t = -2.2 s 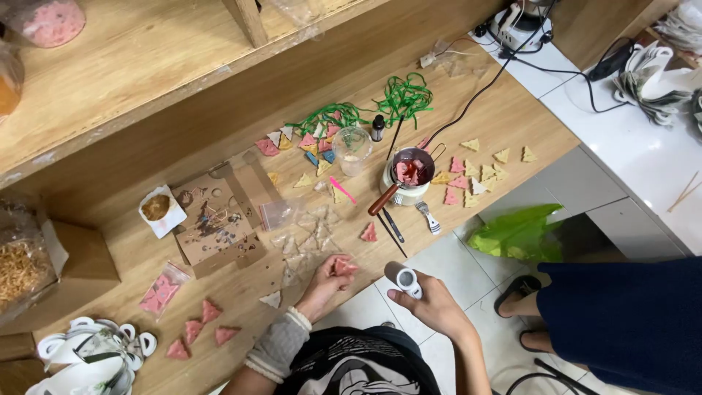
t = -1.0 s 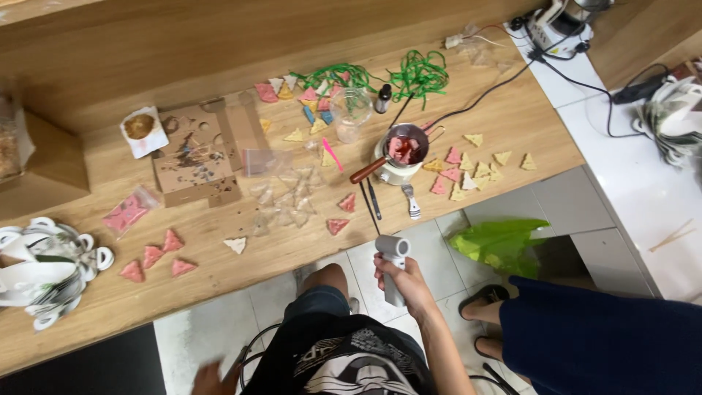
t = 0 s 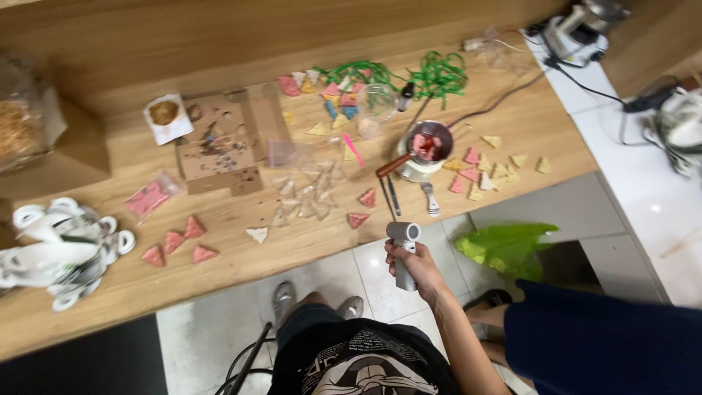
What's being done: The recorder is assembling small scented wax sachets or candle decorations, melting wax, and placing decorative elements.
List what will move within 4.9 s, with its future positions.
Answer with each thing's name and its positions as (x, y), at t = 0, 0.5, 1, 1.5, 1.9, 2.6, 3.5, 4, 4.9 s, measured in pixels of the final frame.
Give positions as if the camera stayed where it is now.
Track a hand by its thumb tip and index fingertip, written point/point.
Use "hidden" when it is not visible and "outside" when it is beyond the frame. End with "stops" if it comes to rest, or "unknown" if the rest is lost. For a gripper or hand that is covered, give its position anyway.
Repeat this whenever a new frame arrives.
white handheld fan: (404, 248) (363, 228) (319, 229) (247, 241) (221, 112) outside outside outside outside
left hand: (229, 387)/(230, 376) (348, 243)/(350, 226) (319, 238)/(320, 224) (248, 251)/(247, 242) (212, 124)/(196, 70) outside outside outside (322, 120)/(317, 122)
right hand: (389, 246)/(387, 247) (355, 239)/(351, 219) (324, 248)/(319, 236) (303, 229)/(307, 236) (308, 193)/(310, 213) (317, 185)/(318, 203) (301, 190)/(308, 207) (316, 153)/(315, 163) (331, 119)/(325, 132)

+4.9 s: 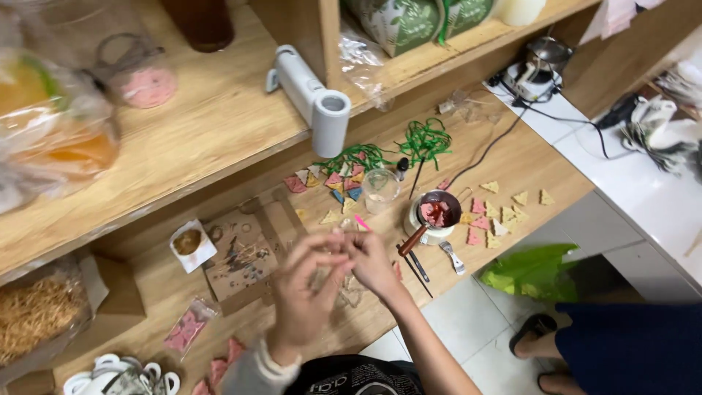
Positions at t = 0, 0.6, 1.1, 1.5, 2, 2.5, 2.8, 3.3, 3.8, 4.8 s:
thin metal stirring spoon: (451, 201) (451, 201) (451, 201) (447, 209) (442, 217) (441, 226) (441, 229) (436, 227) (445, 211) (443, 221)
left hand: (343, 262)/(339, 264) (343, 197)/(307, 173) (334, 180)/(300, 168) (382, 274)/(368, 254) (396, 251)/(397, 242) (404, 252)/(403, 241) (404, 252)/(404, 240) (401, 252)/(404, 238) (402, 249)/(405, 237) (395, 250)/(394, 239)
right hand: (340, 235)/(336, 245) (397, 224)/(393, 216) (499, 85)/(468, 126) (460, 211)/(469, 197) (450, 214)/(451, 213) (455, 234)/(450, 228) (454, 237)/(449, 228) (452, 237)/(445, 228) (461, 214)/(457, 210) (460, 215)/(457, 215)

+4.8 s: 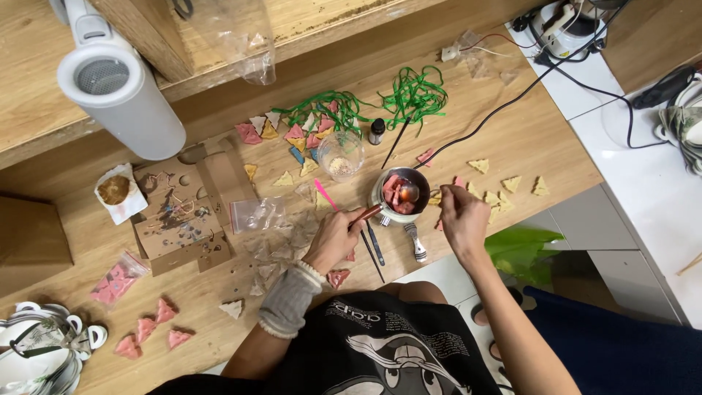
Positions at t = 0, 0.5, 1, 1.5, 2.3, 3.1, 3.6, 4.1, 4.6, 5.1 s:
thin metal stirring spoon: (424, 193) (414, 193) (413, 197) (419, 195) (410, 197) (417, 197) (404, 196) (398, 201) (414, 198) (416, 190)
right hand: (444, 190)/(442, 188) (427, 208)/(418, 198) (424, 208)/(416, 197) (434, 199)/(432, 193) (420, 210)/(416, 198) (434, 195)/(431, 193) (417, 203)/(408, 192) (412, 218)/(402, 205) (423, 206)/(423, 199) (427, 202)/(424, 192)

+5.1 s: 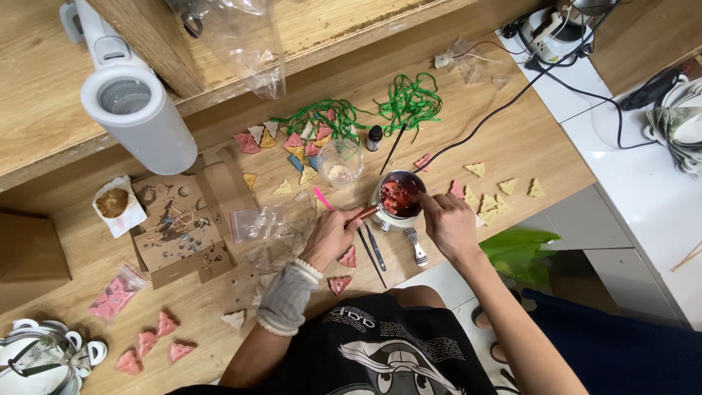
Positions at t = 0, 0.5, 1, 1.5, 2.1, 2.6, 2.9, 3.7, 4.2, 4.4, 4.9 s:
thin metal stirring spoon: (414, 194) (405, 200) (411, 203) (408, 205) (421, 208) (420, 207) (420, 207) (411, 210) (420, 205) stops
left hand: (360, 220)/(361, 208) (361, 223)/(362, 211) (359, 224)/(362, 211) (359, 222)/(362, 210) (360, 222)/(365, 211) (361, 222)/(362, 210) (361, 223)/(363, 209) (361, 224)/(363, 211) (363, 224)/(367, 211) (364, 226)/(368, 217) (372, 230)/(372, 224)
right hand: (425, 206)/(422, 196) (419, 217)/(410, 205) (432, 216)/(419, 202) (431, 224)/(416, 207) (443, 227)/(425, 210) (438, 235)/(422, 215) (435, 236)/(422, 215) (424, 229)/(414, 212) (437, 232)/(427, 215) (436, 233)/(431, 217) (418, 218)/(433, 210)

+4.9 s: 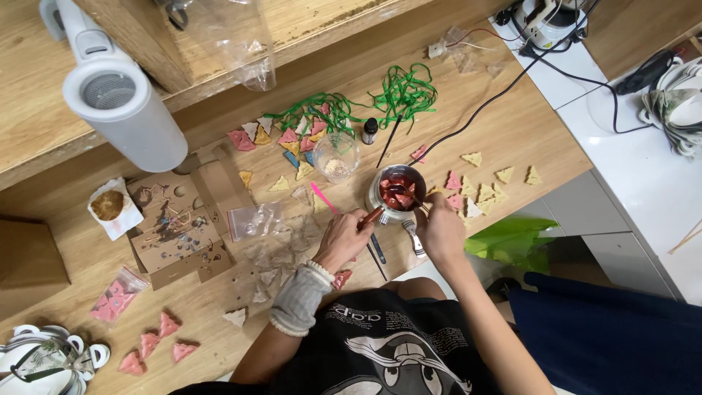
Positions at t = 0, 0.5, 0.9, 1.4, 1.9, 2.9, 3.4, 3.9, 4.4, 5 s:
right hand: (417, 211)/(431, 203) (434, 207)/(431, 194) (431, 209)/(439, 216) (429, 203)/(426, 210) (423, 206)/(423, 208) (415, 203)/(417, 213) (412, 205)/(413, 214) (407, 209)/(409, 215) (411, 208)/(413, 214) (417, 200)/(420, 209)

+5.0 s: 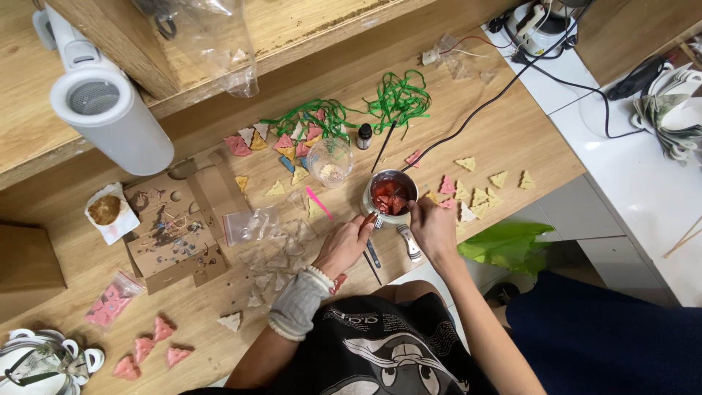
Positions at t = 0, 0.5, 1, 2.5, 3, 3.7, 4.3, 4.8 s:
thin metal stirring spoon: (403, 200) (406, 198) (408, 205) (408, 202) (398, 202) (415, 184) (410, 192) (405, 194)
right hand: (411, 203)/(415, 212) (417, 202)/(421, 211) (418, 207)/(422, 217) (419, 203)/(420, 203) (408, 209)/(405, 197) (426, 194)/(425, 186) (421, 204)/(421, 197) (416, 206)/(416, 198)

